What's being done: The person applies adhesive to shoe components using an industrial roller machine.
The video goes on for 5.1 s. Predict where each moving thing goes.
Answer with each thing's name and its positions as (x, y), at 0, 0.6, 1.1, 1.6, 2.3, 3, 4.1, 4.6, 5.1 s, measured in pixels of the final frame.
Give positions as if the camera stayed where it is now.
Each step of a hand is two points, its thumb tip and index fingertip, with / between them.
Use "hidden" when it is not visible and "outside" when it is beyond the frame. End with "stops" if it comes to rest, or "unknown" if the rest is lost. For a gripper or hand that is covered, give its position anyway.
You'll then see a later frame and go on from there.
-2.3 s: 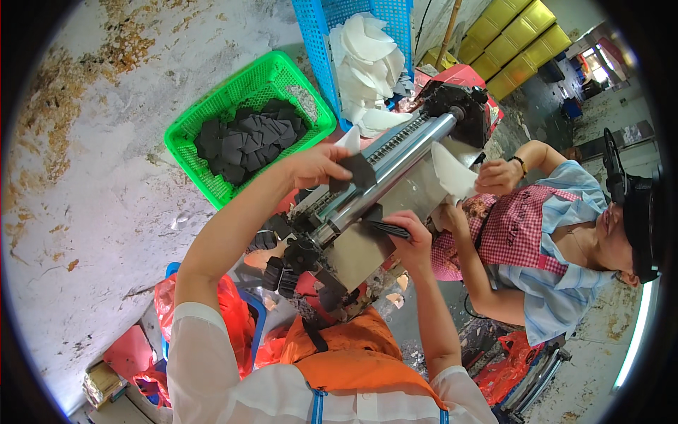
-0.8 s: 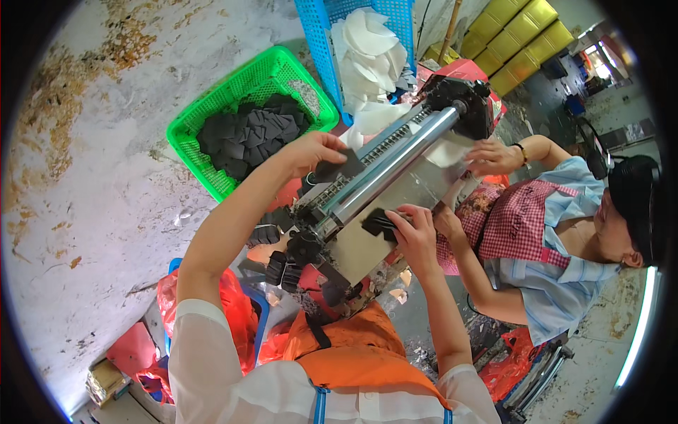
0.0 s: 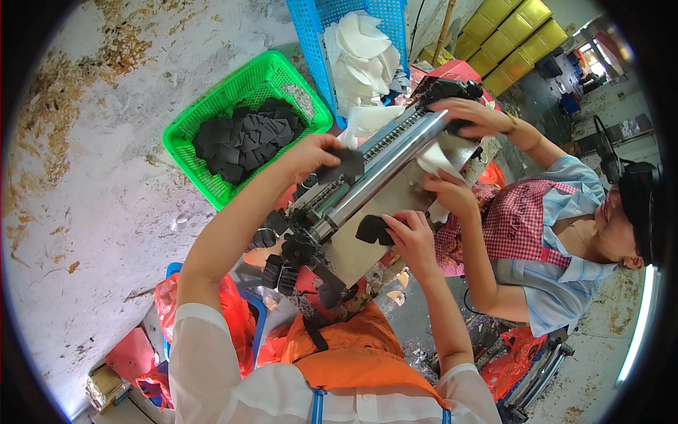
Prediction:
small stack of black shoe pieces: (374, 230) (375, 230) (375, 216) hidden hidden hidden hidden hidden hidden
bunch of black shoe pieces: (343, 165) (348, 167) (351, 166) (255, 128) hidden hidden hidden hidden hidden
thick stack of black shoe pieces: (329, 295) (329, 295) (329, 295) (329, 295) (397, 294) (397, 213) (391, 230) (386, 235) (385, 216)
bunch of black shoe pieces: hidden hidden hidden hidden hidden hidden (356, 183) (353, 178) (348, 168)
left hand: (339, 166)/(344, 152) (342, 168)/(348, 153) (340, 161)/(348, 144) (256, 131)/(248, 114) (232, 226)/(233, 215) (347, 188)/(356, 177) (346, 182)/(353, 169) (338, 182)/(345, 167) (317, 170)/(323, 147)
right hand: (393, 233)/(388, 219) (393, 227)/(392, 217) (397, 225)/(405, 212) (334, 295)/(326, 281) (387, 296)/(391, 281) (389, 225)/(393, 203) (389, 241)/(387, 217) (393, 243)/(389, 223) (386, 225)/(387, 208)

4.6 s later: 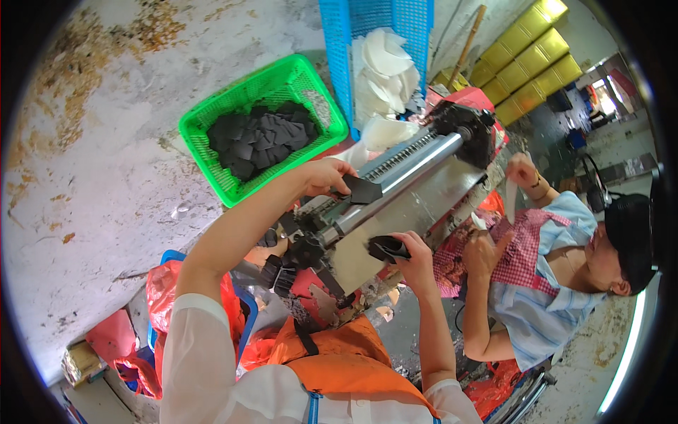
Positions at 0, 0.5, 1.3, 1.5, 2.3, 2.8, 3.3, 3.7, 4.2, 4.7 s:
thick stack of black shoe pieces: (388, 248) (390, 230) (381, 237) (382, 233) (390, 232) (403, 236) (388, 238) (385, 238) (380, 235) (380, 240)
bunch of black shoe pieces: (361, 190) (357, 179) (351, 162) (357, 174) (357, 185) (356, 191) (239, 145) (251, 139) hidden hidden
left hand: (346, 192)/(355, 178) (327, 177)/(336, 156) (349, 164)/(353, 153) (352, 172)/(361, 159) (347, 192)/(356, 179) (356, 192)/(360, 185) (246, 156)/(238, 133) (257, 161)/(261, 139) (323, 177)/(334, 166) (351, 174)/(353, 168)
right hand: (393, 257)/(391, 237) (389, 239)/(392, 223) (394, 245)/(390, 224) (391, 242)/(389, 221) (391, 239)/(392, 225) (386, 243)/(394, 225) (394, 246)/(401, 222) (395, 248)/(400, 224) (389, 244)/(393, 236) (390, 249)/(396, 234)

